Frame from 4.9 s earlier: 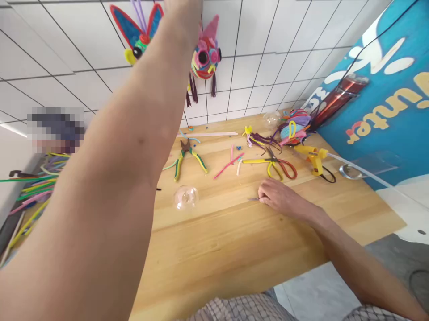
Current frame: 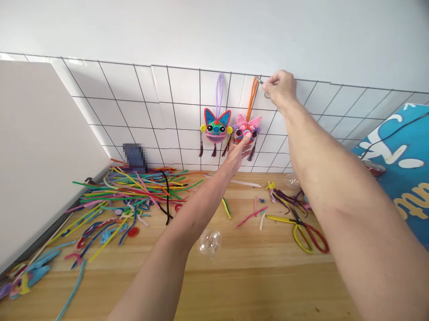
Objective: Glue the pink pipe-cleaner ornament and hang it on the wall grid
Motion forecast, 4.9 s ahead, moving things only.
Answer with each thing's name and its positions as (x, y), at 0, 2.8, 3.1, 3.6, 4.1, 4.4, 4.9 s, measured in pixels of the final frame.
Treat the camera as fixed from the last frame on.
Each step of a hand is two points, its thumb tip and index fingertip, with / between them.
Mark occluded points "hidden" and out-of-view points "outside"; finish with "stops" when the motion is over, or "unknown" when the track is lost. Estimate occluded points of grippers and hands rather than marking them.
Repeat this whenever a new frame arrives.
small silver scissors: (264, 87) (266, 87) (266, 87) (266, 228) (271, 256) stops
left hand: (250, 133)/(244, 132) outside outside outside outside outside outside
right hand: (262, 88)/(265, 86) (266, 88)/(265, 86) (266, 87)/(267, 85) (267, 229)/(270, 227) (274, 238)/(272, 236) (313, 204)/(312, 199) (322, 181)/(321, 183)

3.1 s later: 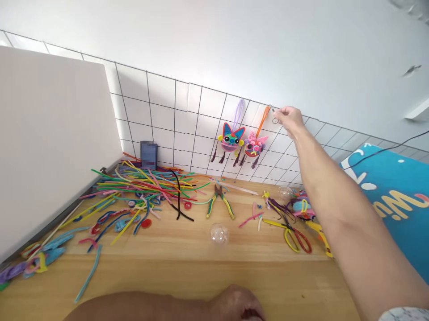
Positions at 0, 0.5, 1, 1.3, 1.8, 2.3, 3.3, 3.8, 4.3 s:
pink pipe-cleaner ornament with orange loop: (254, 146) (254, 146) (254, 146) (254, 146) (254, 146) (254, 146) (254, 146) (254, 146) (250, 196)
small silver scissors: (276, 115) (268, 225) (267, 252) stops
blue and pink ornament with yellow loop: (302, 209) (302, 209) (302, 209) (303, 207) (303, 204) (305, 191) (260, 238) (288, 213) (282, 214)
left hand: outside outside outside outside outside outside (264, 266)/(263, 268) (241, 206)/(245, 209) (250, 180)/(248, 186)
right hand: (274, 114)/(276, 113) (269, 225)/(270, 225) (270, 236)/(268, 235) (301, 211)/(300, 207) (309, 193)/(308, 195) (325, 167)/(326, 168) (278, 220)/(280, 225) (303, 206)/(302, 207) (305, 225)/(304, 224)

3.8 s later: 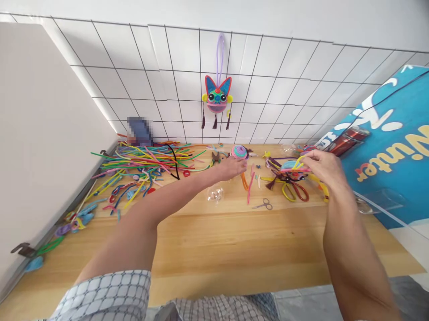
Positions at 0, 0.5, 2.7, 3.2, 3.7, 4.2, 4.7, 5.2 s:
pink pipe-cleaner ornament with orange loop: (239, 153) (247, 158) (249, 103) (250, 104) (252, 106) (249, 104) stops
small silver scissors: (264, 205) (264, 205) (262, 51) (267, 47) stops
left hand: (238, 168)/(243, 171) (245, 142)/(244, 148) (253, 73)/(254, 77) unknown
right hand: (302, 159)/(302, 161) (303, 178)/(303, 177) (264, 45)/(266, 50) (268, 42)/(269, 46) (269, 44)/(267, 49) (268, 46)/(268, 48) stops

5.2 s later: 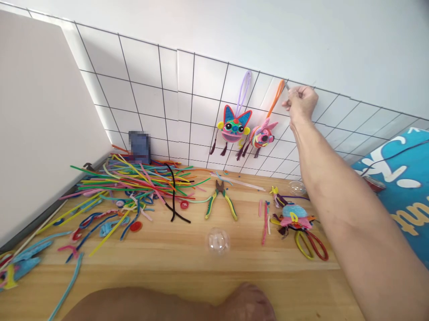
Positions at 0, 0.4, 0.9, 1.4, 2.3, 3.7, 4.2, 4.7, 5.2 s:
pink pipe-cleaner ornament with orange loop: (263, 136) (263, 136) (262, 135) (262, 135) hidden (270, 139) (252, 188) (252, 188) (258, 186)
small silver scissors: (288, 88) (288, 88) (296, 91) (267, 251) (274, 256) stops
right hand: (289, 91)/(290, 90) (288, 90)/(289, 90) (296, 97)/(298, 98) (269, 249)/(270, 254) (284, 244)/(279, 247) (279, 242)/(274, 246) (283, 243)/(278, 246) (237, 204)/(228, 202) (243, 191)/(237, 193)

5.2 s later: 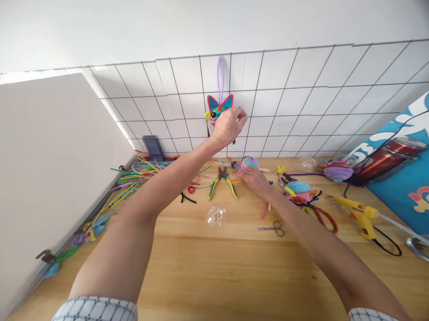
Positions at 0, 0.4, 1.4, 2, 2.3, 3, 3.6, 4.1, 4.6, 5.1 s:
pink pipe-cleaner ornament with orange loop: (249, 166) (262, 135) (257, 116) (257, 117) (257, 117) (256, 116) (255, 115) (257, 115) (263, 119) (260, 116)
left hand: (242, 118)/(246, 121) (253, 88)/(260, 85) (250, 79)/(262, 54) (253, 78)/(260, 52) (258, 72)/(265, 52) (260, 87)/(259, 56) (271, 74)/(261, 54) (263, 76)/(261, 53) (264, 103)/(268, 91) (263, 105)/(263, 100)
right hand: (242, 174)/(238, 176) (270, 96)/(265, 108) (257, 71)/(255, 86) (266, 76)/(262, 90) (254, 158)/(259, 146) (240, 240)/(234, 235) (239, 240)/(234, 238) stops

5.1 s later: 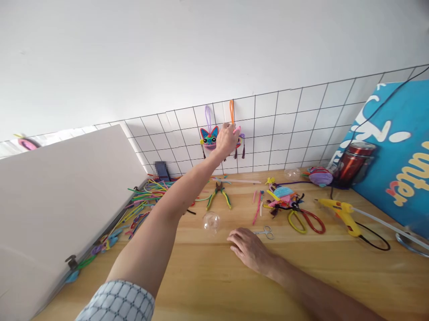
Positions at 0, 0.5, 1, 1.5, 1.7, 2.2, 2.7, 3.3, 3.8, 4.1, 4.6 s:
pink pipe-cleaner ornament with orange loop: (237, 138) (235, 171) (235, 171) (231, 173) (227, 173) (222, 178) stops
yellow hot glue gun: (342, 213) (342, 213) (342, 213) (342, 213) (342, 213) (342, 213) (323, 179) (269, 181) stops
right hand: (232, 246)/(228, 244) (231, 246)/(228, 245) (230, 247)/(229, 246) (230, 242)/(228, 243) (233, 243)/(231, 246) (338, 222)/(355, 222) (313, 190)/(325, 190) (268, 190)/(274, 190) stops

